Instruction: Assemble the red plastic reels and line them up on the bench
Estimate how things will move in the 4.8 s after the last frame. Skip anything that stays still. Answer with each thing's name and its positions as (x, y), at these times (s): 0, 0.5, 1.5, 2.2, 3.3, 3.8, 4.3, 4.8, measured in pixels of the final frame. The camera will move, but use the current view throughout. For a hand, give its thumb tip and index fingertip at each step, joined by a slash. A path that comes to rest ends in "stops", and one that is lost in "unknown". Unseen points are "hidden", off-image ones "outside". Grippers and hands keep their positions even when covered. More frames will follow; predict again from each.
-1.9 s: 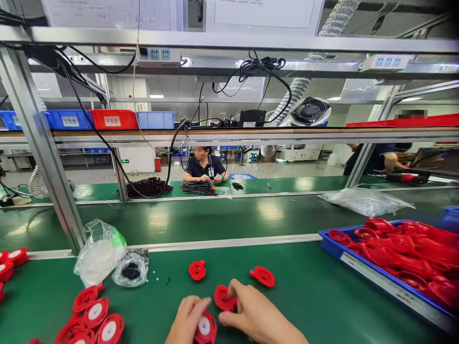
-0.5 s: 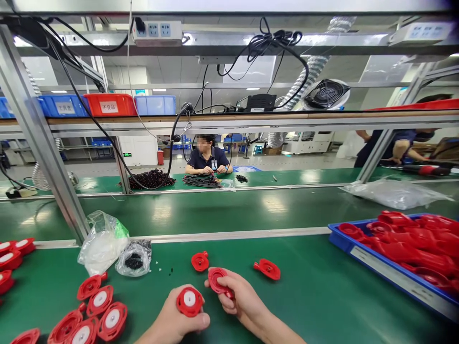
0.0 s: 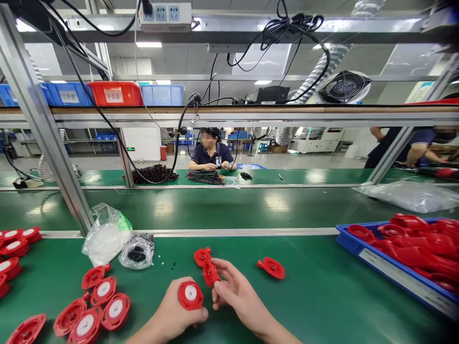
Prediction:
red reel body with white disc: (190, 294) (189, 304) (191, 307) (208, 265) (237, 258) stops
red reel cover with spout: (210, 272) (196, 303) (196, 308) (220, 269) (237, 251) stops
red reel cover with spout: (202, 256) (202, 256) (202, 256) (202, 256) (210, 291) (211, 277) (217, 269) (226, 270)
red reel body with white disc: (116, 311) (116, 311) (116, 311) (116, 311) (116, 311) (116, 311) (154, 306) (193, 302)
left hand: (206, 316)/(195, 301) (206, 325)/(216, 320) (207, 324)/(211, 313) (201, 300)/(199, 267) (215, 319)/(220, 309) (189, 313)/(189, 300) (161, 313)/(180, 293) (199, 326)/(198, 277)
right hand: (215, 284)/(210, 263) (208, 330)/(198, 287) (210, 333)/(197, 299) (220, 291)/(217, 267) (211, 271)/(208, 283) (212, 267)/(209, 273) (218, 268)/(212, 266) (222, 263)/(217, 265)

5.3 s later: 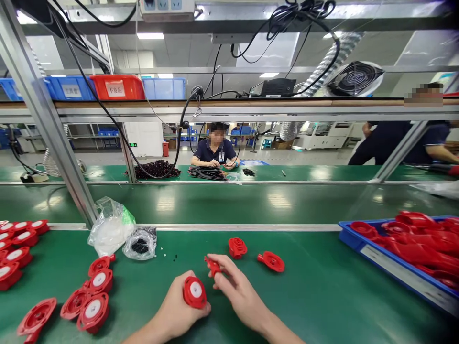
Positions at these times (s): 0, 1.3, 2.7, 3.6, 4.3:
red reel cover with spout: (214, 269) (198, 293) (218, 267) (221, 254) (221, 254)
red reel cover with spout: (273, 261) (273, 261) (273, 261) (235, 301) (220, 269)
red reel body with white disc: (194, 291) (191, 297) (210, 271) (219, 261) (219, 261)
red reel body with white disc: (100, 281) (100, 281) (100, 281) (195, 300) (188, 292)
left hand: (209, 307)/(196, 294) (205, 300)/(200, 299) (178, 293)/(180, 259) (196, 313)/(210, 275) (213, 307)/(199, 283)
right hand: (215, 274)/(207, 259) (201, 310)/(195, 281) (214, 281)/(212, 261) (235, 316)/(226, 290) (217, 265)/(213, 265)

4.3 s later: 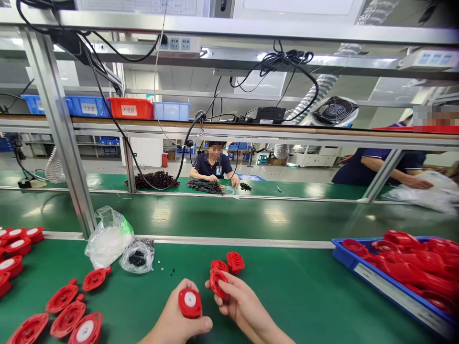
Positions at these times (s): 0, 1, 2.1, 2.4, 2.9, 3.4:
red reel cover with spout: (219, 283) (209, 306) (208, 294) (199, 304) (195, 313) (193, 318)
red reel body with white disc: (190, 302) (194, 311) (190, 305) (188, 309) (186, 313) (185, 318)
left hand: (212, 325)/(197, 299) (210, 334)/(200, 314) (205, 327)/(199, 308) (211, 330)/(212, 315) (205, 328)/(202, 317) (206, 331)/(203, 318)
right hand: (216, 279)/(211, 280) (216, 282)/(210, 282) (214, 307)/(203, 277) (207, 328)/(199, 289) outside/(196, 302) outside/(196, 306)

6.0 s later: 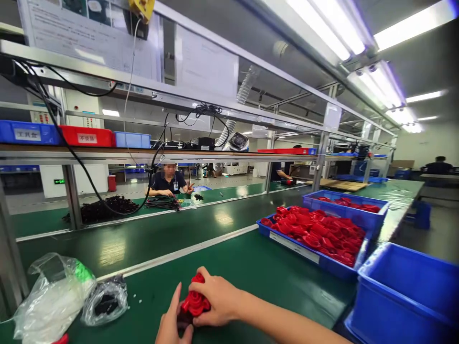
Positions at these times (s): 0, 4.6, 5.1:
left hand: (192, 327)/(177, 285) outside outside

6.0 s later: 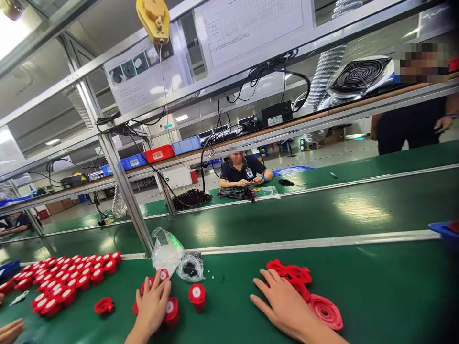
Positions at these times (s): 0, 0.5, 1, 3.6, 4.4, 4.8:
red reel body with white disc: (170, 310) (191, 311) stops
red reel body with white disc: hidden (164, 327) (172, 310) stops
red reel body with white disc: hidden (169, 299) (189, 290) stops
red reel body with white disc: hidden (153, 316) (174, 283) stops
red reel body with white disc: (163, 276) (164, 282) hidden (187, 275) stops
red reel cover with spout: hidden hidden hidden (261, 304) (268, 287) (257, 290)
red reel cover with spout: (298, 290) (322, 297) stops
red reel cover with spout: hidden (277, 297) (277, 299) (286, 289) stops
right hand: (255, 295)/(254, 283) (269, 297)/(266, 291) (266, 300)/(271, 298) (257, 316)/(251, 298) (264, 281)/(260, 279) (264, 302)/(252, 282)

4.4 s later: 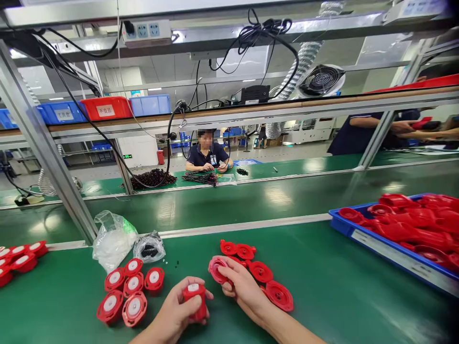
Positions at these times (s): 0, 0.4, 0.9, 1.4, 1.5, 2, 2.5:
red reel body with white disc: (194, 299) (190, 301) (192, 304) (188, 311) (188, 312) (193, 317) (186, 312)
red reel cover with spout: (219, 269) (208, 275) (204, 291) (195, 310) (196, 312) (196, 316) (190, 311)
left hand: (201, 298)/(203, 284) (212, 322)/(202, 306) (206, 333)/(209, 311) (210, 338)/(220, 327) (209, 338)/(220, 327) (207, 327)/(207, 325) (210, 321)/(198, 311)
right hand: (216, 265)/(212, 262) (214, 288)/(205, 266) (210, 311)/(202, 280) (206, 340)/(194, 297) (206, 342)/(194, 301) (208, 340)/(200, 302) outside/(195, 301)

